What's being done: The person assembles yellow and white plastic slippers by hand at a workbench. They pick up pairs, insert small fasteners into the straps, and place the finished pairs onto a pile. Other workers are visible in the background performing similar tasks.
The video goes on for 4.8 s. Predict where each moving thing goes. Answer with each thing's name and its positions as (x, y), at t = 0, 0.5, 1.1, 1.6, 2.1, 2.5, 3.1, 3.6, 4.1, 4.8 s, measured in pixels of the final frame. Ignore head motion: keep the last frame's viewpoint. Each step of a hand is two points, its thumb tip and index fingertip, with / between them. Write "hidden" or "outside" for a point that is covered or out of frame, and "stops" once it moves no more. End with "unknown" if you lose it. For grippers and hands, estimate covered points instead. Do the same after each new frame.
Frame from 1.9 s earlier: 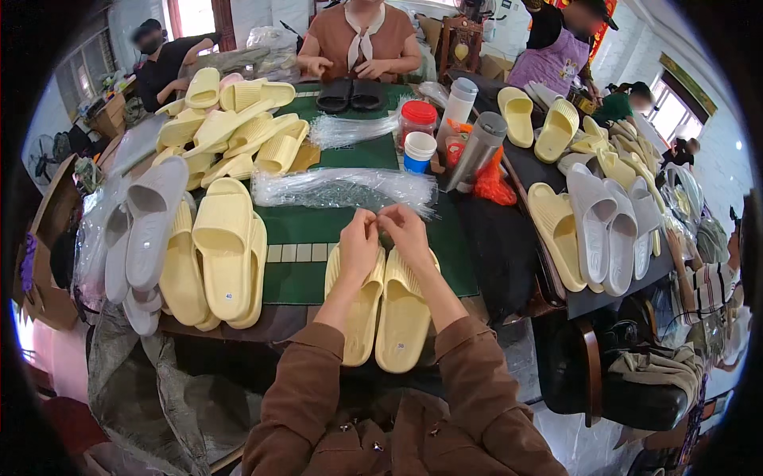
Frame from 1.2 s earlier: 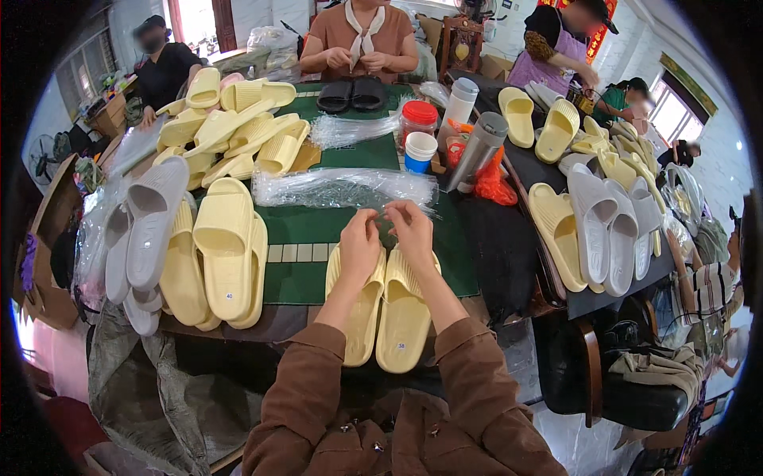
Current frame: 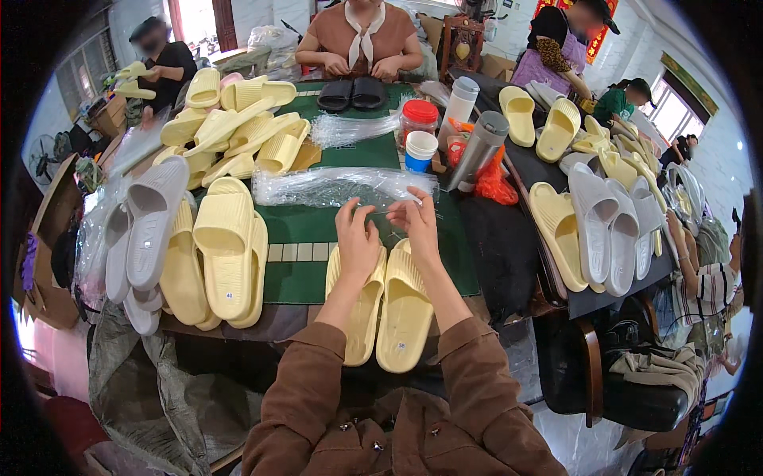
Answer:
thin clear plastic fastener: (384, 207) (413, 195) (387, 199) (376, 208) (385, 208) (380, 229) (369, 270) (379, 236) (395, 229) (415, 217)
left hand: (369, 223)/(369, 207) (372, 224)/(369, 204) (371, 225)/(368, 206) (373, 227)/(373, 203) (381, 226)/(383, 209) (381, 228)/(383, 216) (372, 220)/(374, 205) (372, 220)/(377, 210) (365, 223)/(362, 195) (367, 215)/(371, 205)
right hand: (411, 199)/(406, 192) (428, 195)/(421, 193) (402, 203)/(398, 199) (390, 209)/(385, 207) (388, 211)/(383, 210) (368, 239)/(362, 229) (366, 286)/(363, 278) (388, 243)/(379, 240) (412, 227)/(401, 229) (439, 222)/(426, 221)

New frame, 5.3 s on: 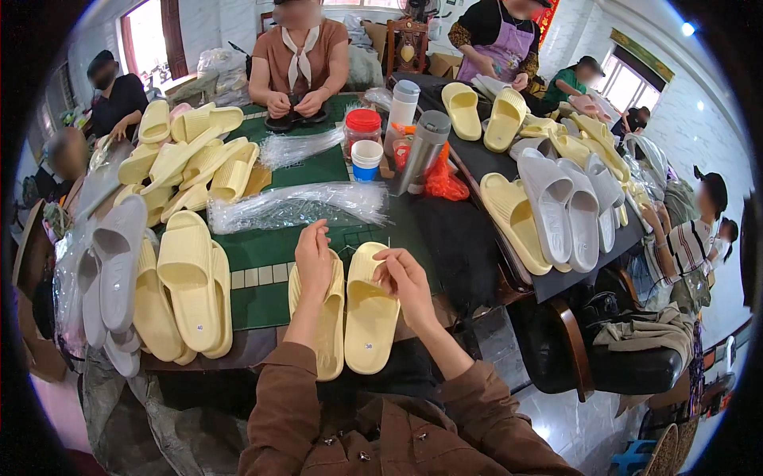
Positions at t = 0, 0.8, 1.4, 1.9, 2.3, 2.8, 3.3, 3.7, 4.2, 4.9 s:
thin clear plastic fastener: (372, 255) (359, 286) (346, 299) (355, 302) (355, 301) (358, 297) (355, 304) (353, 305) (364, 287) (368, 288)
left hand: (319, 229)/(324, 222) (324, 237)/(331, 227) (328, 239)/(336, 230) (347, 299)/(350, 273) (347, 299)/(349, 271) (348, 289)/(347, 265) (348, 288)/(348, 258) (349, 284)/(360, 251) (351, 287)/(352, 254) (354, 288)/(353, 254)
right hand: (390, 256)/(376, 258) (370, 294)/(365, 287) (359, 306)/(358, 300) (368, 306)/(365, 304) (366, 305)/(364, 304) (368, 306)/(365, 303) (365, 308)/(365, 306) (365, 309)/(363, 306) (377, 292)/(372, 294) (381, 287)/(375, 294)

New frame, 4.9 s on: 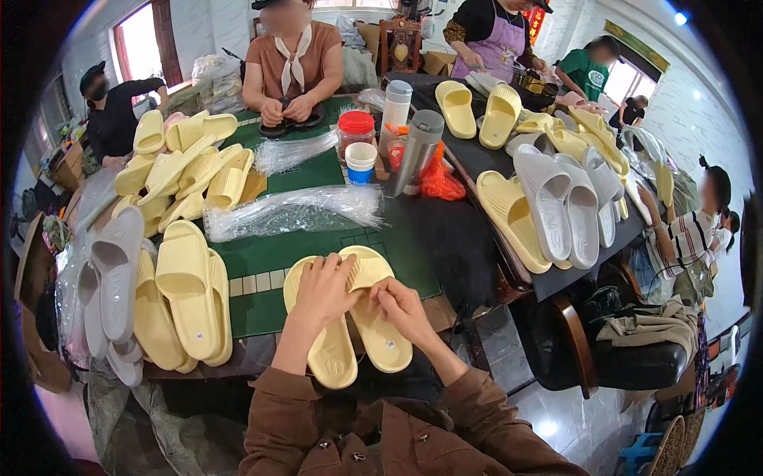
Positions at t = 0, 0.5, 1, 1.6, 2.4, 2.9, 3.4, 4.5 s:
pair of gray-white slippers: (558, 207) (558, 207) (558, 207) (558, 207) (558, 207) (558, 205) (555, 206) (372, 292)
left hand: (353, 291)/(351, 257) (357, 295)/(356, 257) (356, 291)/(355, 258) (367, 292)/(355, 259) (367, 290)/(352, 262) (369, 290)/(353, 262) (370, 288)/(356, 260) (358, 319)/(350, 288)
right hand: (381, 290)/(374, 297) (381, 292)/(374, 297) (387, 289)/(378, 295) (393, 283)/(383, 285) (566, 225)/(563, 222) (557, 199)/(558, 187) (564, 198)/(564, 195) (399, 288)/(391, 275)

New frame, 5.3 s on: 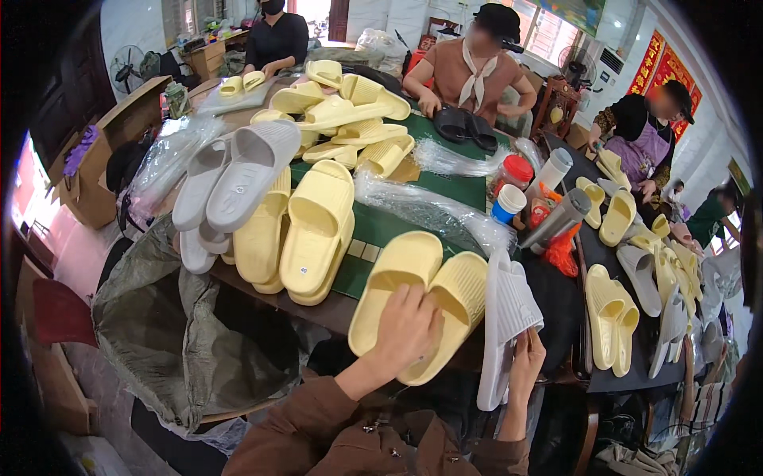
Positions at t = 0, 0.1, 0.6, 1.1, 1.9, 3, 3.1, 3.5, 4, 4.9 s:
pair of yellow slippers: (422, 307) (410, 294) (299, 115) (296, 116) (269, 171) stops
pair of gray-white slippers: (510, 324) (507, 321) (469, 333) (469, 333) (467, 331) (452, 309) (452, 309) (448, 312) (453, 313) (456, 318)
thin clear plastic fastener: hidden hidden hidden hidden hidden hidden hidden hidden (494, 313) (522, 248)
left hand: (434, 314)/(434, 297) (425, 300)/(424, 284) (300, 117)/(305, 99) (284, 100)/(284, 77) (246, 265)/(216, 253) (291, 285)/(274, 263) (300, 286)/(285, 263) (422, 308)/(426, 275) (455, 307)/(457, 273) (458, 314)/(475, 289)
right hand: (520, 330)/(516, 323) (516, 332)/(513, 326) (474, 340)/(474, 337) (473, 342)/(474, 340) (473, 343)/(473, 333) (445, 316)/(451, 296) (447, 318)/(451, 297) (474, 333)/(474, 318) (499, 327)/(499, 313) (554, 231)/(540, 224)

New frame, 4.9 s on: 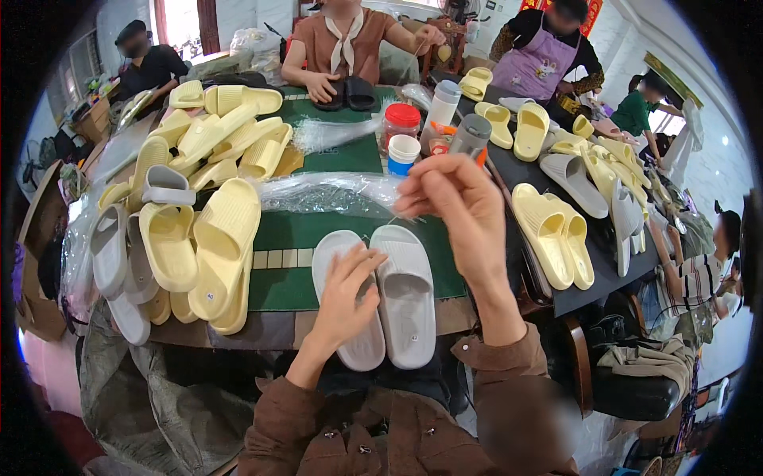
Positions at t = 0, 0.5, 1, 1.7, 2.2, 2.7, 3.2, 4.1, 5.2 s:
thin clear plastic fastener: (397, 205) (420, 240) (406, 285) (344, 218) hidden hidden hidden hidden hidden
thin clear plastic fastener: hidden hidden hidden hidden hidden (383, 213) (387, 207) (388, 312) (382, 336)
left hand: (378, 290)/(385, 258) (382, 293)/(378, 263) (404, 302)/(412, 302) (296, 256)/(272, 220) (356, 306)/(353, 269) (358, 306)/(355, 269) (359, 305)/(355, 269) (360, 317)/(368, 294) (376, 349)/(390, 352)
right hand: (429, 171)/(411, 169) (461, 219)/(444, 220) (426, 286)/(412, 264) (476, 172)/(470, 168) (413, 214)/(410, 210) (400, 211)/(397, 208) (402, 212)/(400, 212) (415, 325)/(413, 321) (388, 325)/(385, 325)

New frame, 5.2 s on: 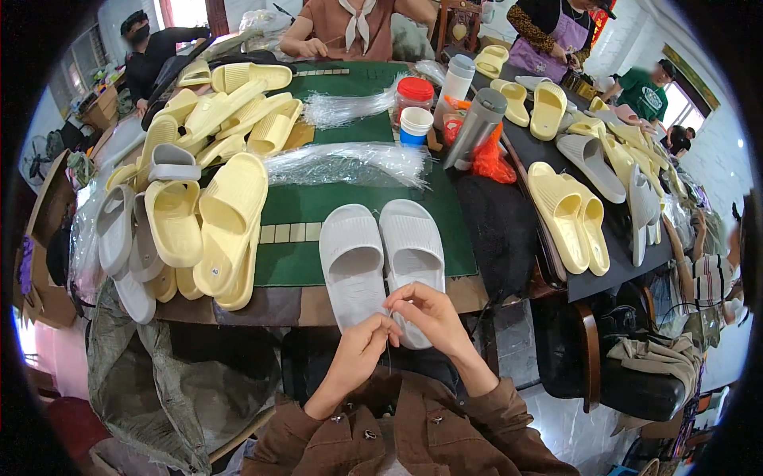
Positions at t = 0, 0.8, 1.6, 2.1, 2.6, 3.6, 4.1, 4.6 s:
thin clear plastic fastener: (390, 314) (386, 294) hidden hidden hidden hidden hidden hidden
left hand: (383, 328)/(397, 331) (355, 319)/(367, 300) (356, 288)/(347, 266) (375, 265)/(362, 248) (396, 274)/(373, 243) (398, 272)/(377, 255) (401, 270)/(382, 262) (400, 270)/(380, 264)
right hand: (397, 302)/(393, 302) (419, 281)/(415, 281) (410, 281)/(412, 261) (398, 256)/(399, 257) (396, 254)/(393, 250) (404, 262)/(403, 258) (395, 199)/(396, 192) (376, 192)/(374, 192)

